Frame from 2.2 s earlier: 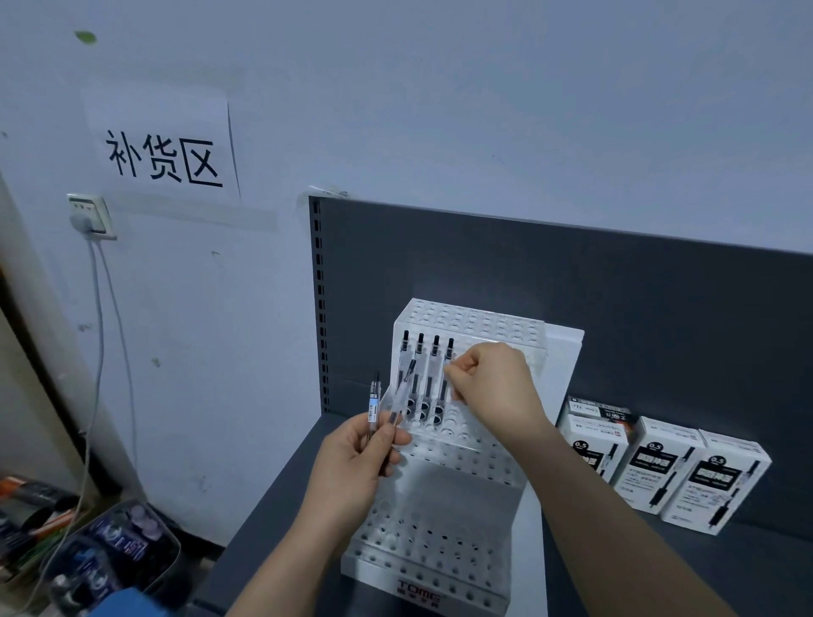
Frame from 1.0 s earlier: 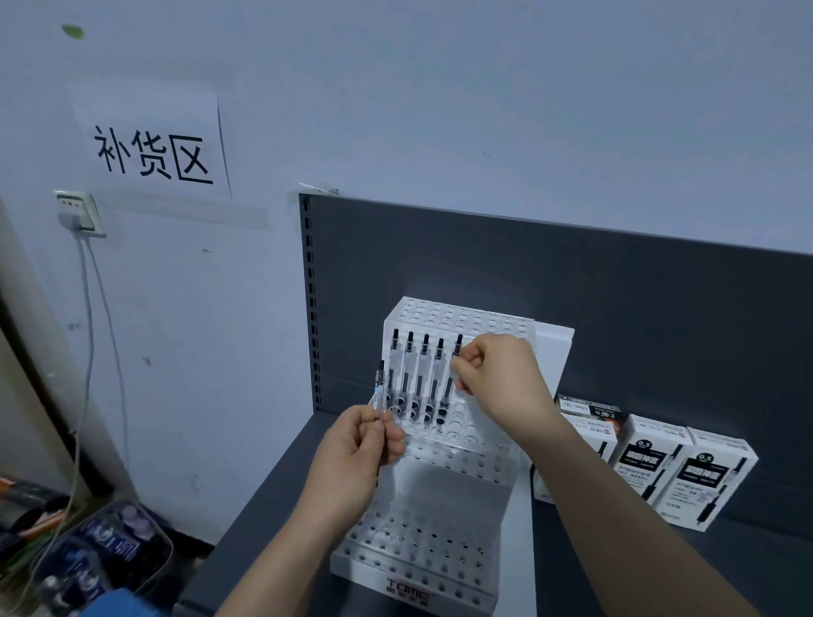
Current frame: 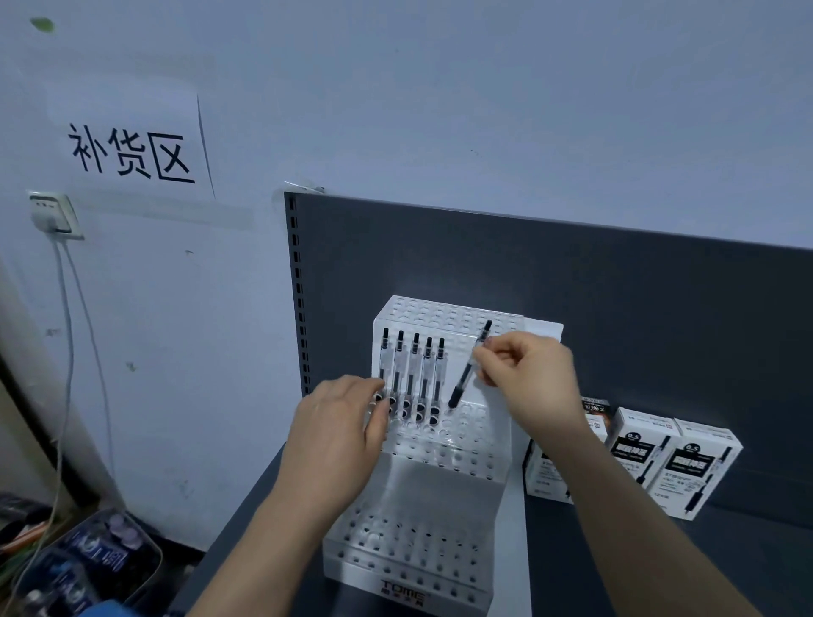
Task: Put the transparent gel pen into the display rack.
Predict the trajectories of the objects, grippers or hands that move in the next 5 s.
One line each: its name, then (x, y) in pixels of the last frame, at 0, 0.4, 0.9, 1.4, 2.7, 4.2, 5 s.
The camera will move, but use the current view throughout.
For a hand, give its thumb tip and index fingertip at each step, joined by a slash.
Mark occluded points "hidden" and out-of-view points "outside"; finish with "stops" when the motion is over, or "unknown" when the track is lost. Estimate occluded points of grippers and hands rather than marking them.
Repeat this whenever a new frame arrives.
transparent gel pen: (470, 364) (456, 383) stops
left hand: (384, 405)/(384, 390) (392, 411)/(390, 390) (522, 479)/(509, 461) outside outside outside outside
right hand: (481, 349)/(478, 360) (464, 369)/(464, 388) (577, 486)/(585, 458) outside outside outside outside

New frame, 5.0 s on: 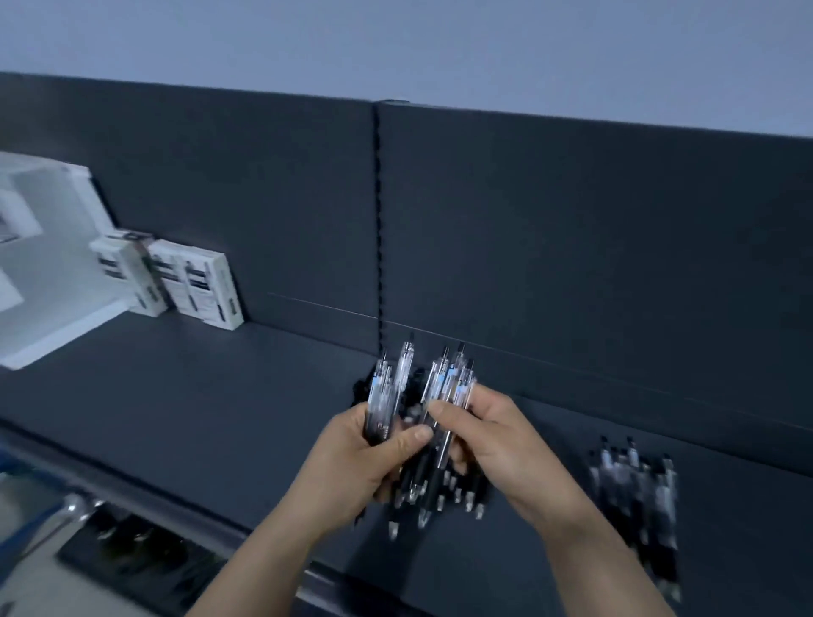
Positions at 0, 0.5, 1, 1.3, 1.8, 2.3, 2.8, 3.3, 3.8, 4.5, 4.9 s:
bunch of transparent gel pens: (409, 420) outside outside outside outside outside outside outside outside outside outside
left hand: (428, 430)/(402, 446) outside outside outside outside outside outside outside outside outside outside
right hand: (425, 401)/(422, 417) outside outside outside outside outside outside outside outside outside outside

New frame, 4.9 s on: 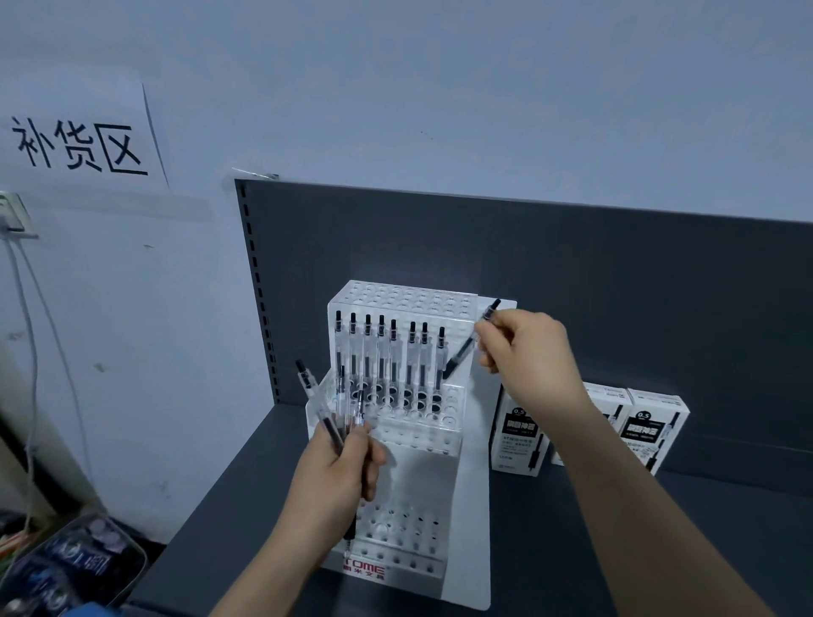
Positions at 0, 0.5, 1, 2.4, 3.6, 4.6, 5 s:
bunch of transparent gel pens: (340, 420) (339, 425) (369, 429) (265, 396) hidden hidden hidden
transparent gel pen: (470, 340) (455, 372) (453, 356) stops
transparent gel pen: hidden hidden (414, 427) (334, 358) (322, 356) stops
transparent gel pen: hidden hidden hidden hidden (369, 336) (339, 358) (339, 358)
transparent gel pen: hidden hidden hidden hidden (262, 387) (295, 404) (336, 388)
left hand: (360, 423)/(377, 457) (356, 423)/(375, 436) (408, 439)/(413, 436) (273, 403)/(290, 415) (270, 403)/(287, 419) (289, 424)/(302, 424) (313, 412)/(324, 421)
right hand: (485, 320)/(492, 350) (463, 351)/(472, 381) (419, 396)/(447, 427) (347, 337)/(357, 362) (388, 323)/(388, 320) (355, 352)/(364, 381) (350, 366)/(352, 370)

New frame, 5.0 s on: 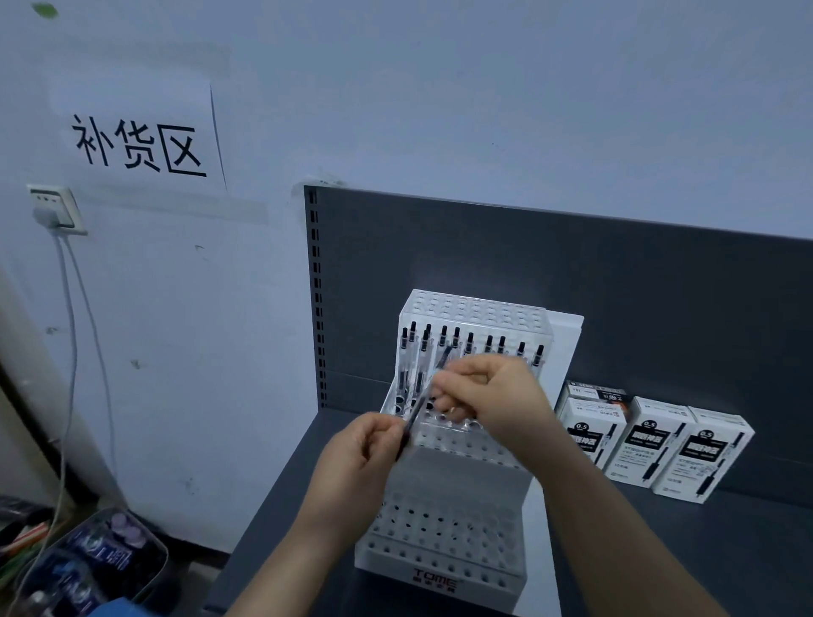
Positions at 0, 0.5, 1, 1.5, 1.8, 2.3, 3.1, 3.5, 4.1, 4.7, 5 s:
transparent gel pen: (423, 401) (436, 374) stops
left hand: (397, 424)/(408, 433) (379, 422)/(377, 424) (407, 425)/(402, 418) (615, 519)/(598, 502) outside outside outside outside outside outside outside
right hand: (435, 379)/(435, 382) (443, 350)/(442, 366) (455, 382)/(460, 393) (677, 568)/(688, 538) outside outside outside outside outside outside outside

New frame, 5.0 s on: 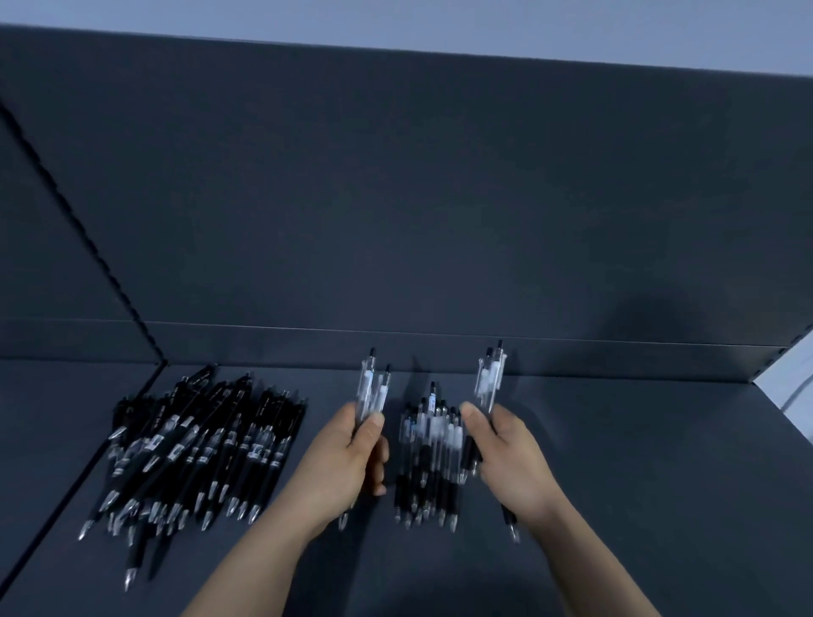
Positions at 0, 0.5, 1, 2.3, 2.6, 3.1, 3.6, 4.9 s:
bunch of transparent gel pens: (367, 426) (66, 479) outside outside outside outside outside outside
left hand: (380, 413)/(383, 432) (87, 472)/(73, 509) outside outside outside outside outside outside
right hand: (466, 400)/(492, 436) (155, 425)/(141, 463) outside outside outside outside outside outside

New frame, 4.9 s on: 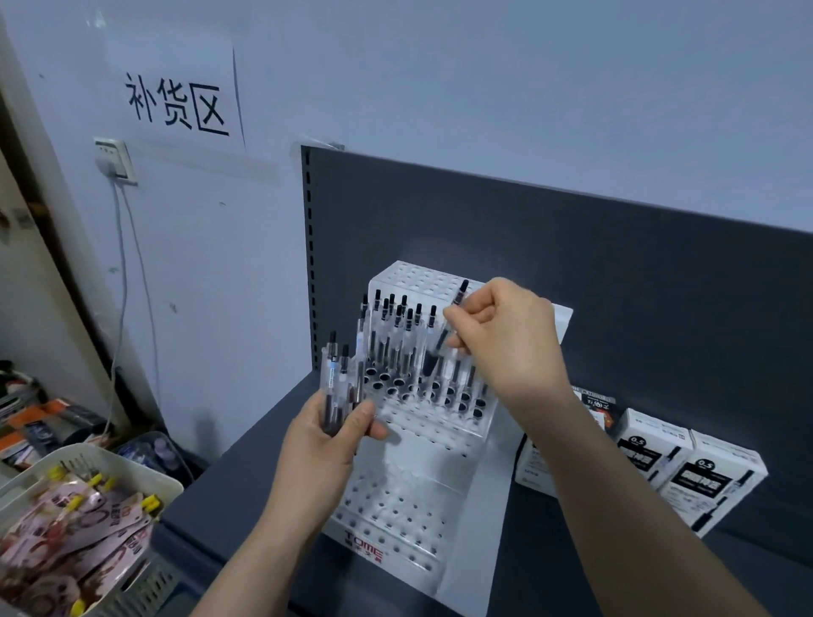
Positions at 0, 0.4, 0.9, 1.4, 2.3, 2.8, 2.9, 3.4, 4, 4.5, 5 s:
bunch of transparent gel pens: (340, 392) (341, 391) (364, 399) (356, 393) (380, 392) (367, 385) (369, 383) (378, 385) (408, 400) (393, 376) (421, 391)
transparent gel pen: (446, 327) (420, 361) stops
transparent gel pen: hidden hidden (434, 378) (459, 335) (436, 363) stops
transparent gel pen: hidden hidden hidden hidden hidden (495, 352) (493, 345) (452, 363) stops
transparent gel pen: hidden hidden hidden hidden hidden hidden hidden hidden (447, 389) (488, 363) (469, 369)
left hand: (372, 395)/(370, 398) (369, 406)/(372, 414) (400, 420)/(398, 419) (376, 396)/(384, 424) (402, 409)/(412, 422) (387, 392)/(406, 409) (382, 388)/(387, 414) (387, 392)/(399, 401) (427, 411)/(441, 429) (389, 384)/(391, 417) (417, 408)/(429, 403)
right hand: (455, 305)/(461, 315) (430, 336)/(444, 355) (443, 362)/(441, 378) (480, 321)/(477, 349) (447, 353)/(461, 389) (524, 335)/(523, 335) (517, 329)/(517, 329) (468, 337)/(479, 369) (446, 384)/(450, 402) (505, 347)/(514, 372) (480, 351)/(485, 367)

